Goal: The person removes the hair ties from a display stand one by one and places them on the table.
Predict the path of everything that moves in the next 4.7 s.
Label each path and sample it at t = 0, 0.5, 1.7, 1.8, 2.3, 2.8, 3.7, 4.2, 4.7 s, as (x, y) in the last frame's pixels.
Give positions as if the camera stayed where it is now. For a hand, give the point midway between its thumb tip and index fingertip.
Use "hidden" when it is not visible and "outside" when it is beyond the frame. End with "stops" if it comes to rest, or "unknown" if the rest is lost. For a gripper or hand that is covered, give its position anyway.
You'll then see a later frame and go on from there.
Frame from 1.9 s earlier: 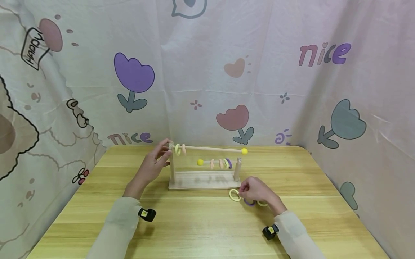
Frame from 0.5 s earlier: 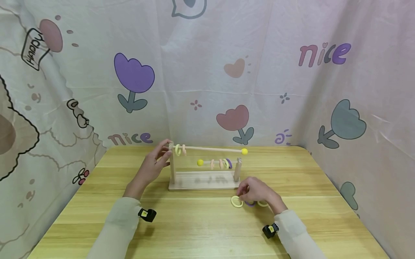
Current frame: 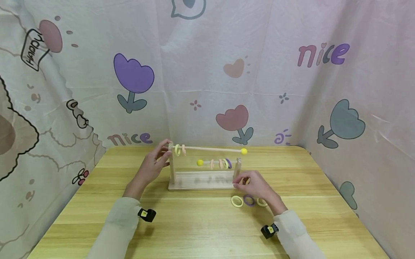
peach hair tie: (184, 150) (184, 150) (184, 150) (184, 150) (184, 150) (184, 150) (184, 150) (191, 149) (198, 149)
right hand: (230, 187) (222, 174) (200, 164) (199, 163) (192, 161) (184, 158) (180, 155) (187, 154) (195, 153)

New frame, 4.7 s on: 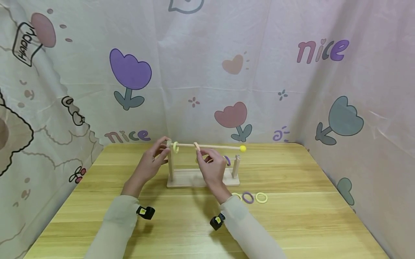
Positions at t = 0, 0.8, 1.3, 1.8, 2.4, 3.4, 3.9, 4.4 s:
peach hair tie: (196, 147) (207, 148) (215, 148) (223, 149) (235, 149) (245, 148) (244, 148) (250, 151)
right hand: (193, 151) (204, 153) (212, 153) (221, 153) (234, 153) (245, 152) (245, 150) (252, 151)

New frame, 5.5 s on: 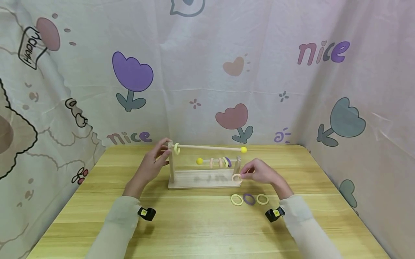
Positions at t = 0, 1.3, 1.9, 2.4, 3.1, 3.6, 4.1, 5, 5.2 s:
peach hair tie: (237, 178) (222, 196) (222, 197) (223, 199) stops
right hand: (238, 179) (222, 195) (223, 197) (224, 199) (223, 199) (221, 200) (221, 199) (220, 197) (221, 191)

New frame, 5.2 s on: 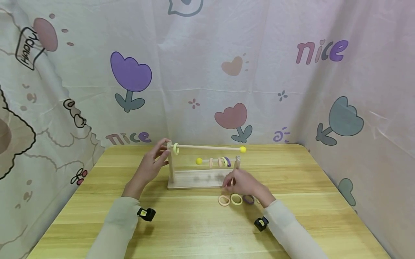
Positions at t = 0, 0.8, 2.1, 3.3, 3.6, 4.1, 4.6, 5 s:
yellow hair tie: (176, 149) (176, 149) (176, 149) (174, 151) (176, 150) (182, 149) (189, 148) (194, 147)
right hand: (221, 191) (206, 173) (176, 160) (169, 160) (171, 158) (178, 156) (187, 154) (192, 153)

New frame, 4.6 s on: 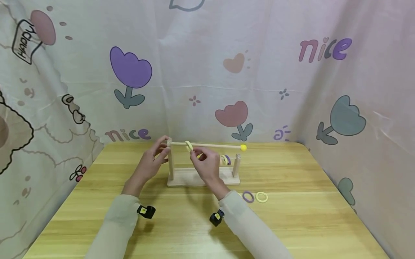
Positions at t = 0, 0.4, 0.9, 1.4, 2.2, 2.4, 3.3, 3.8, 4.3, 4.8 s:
yellow hair tie: (189, 146) (195, 145) (199, 145) (204, 144) (215, 144) (220, 145) (231, 147) (237, 148) (243, 148) (245, 148)
right hand: (187, 152) (192, 151) (198, 150) (203, 149) (215, 150) (218, 150) (230, 153) (236, 154) (241, 153) (246, 154)

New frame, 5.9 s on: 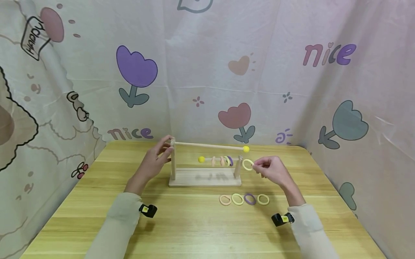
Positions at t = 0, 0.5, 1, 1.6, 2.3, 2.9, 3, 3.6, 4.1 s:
yellow hair tie: (248, 165) (240, 173) (232, 178) (223, 183) (216, 190) (213, 196) stops
right hand: (251, 168) (243, 175) (234, 180) (225, 183) (217, 189) (214, 196) (213, 197) stops

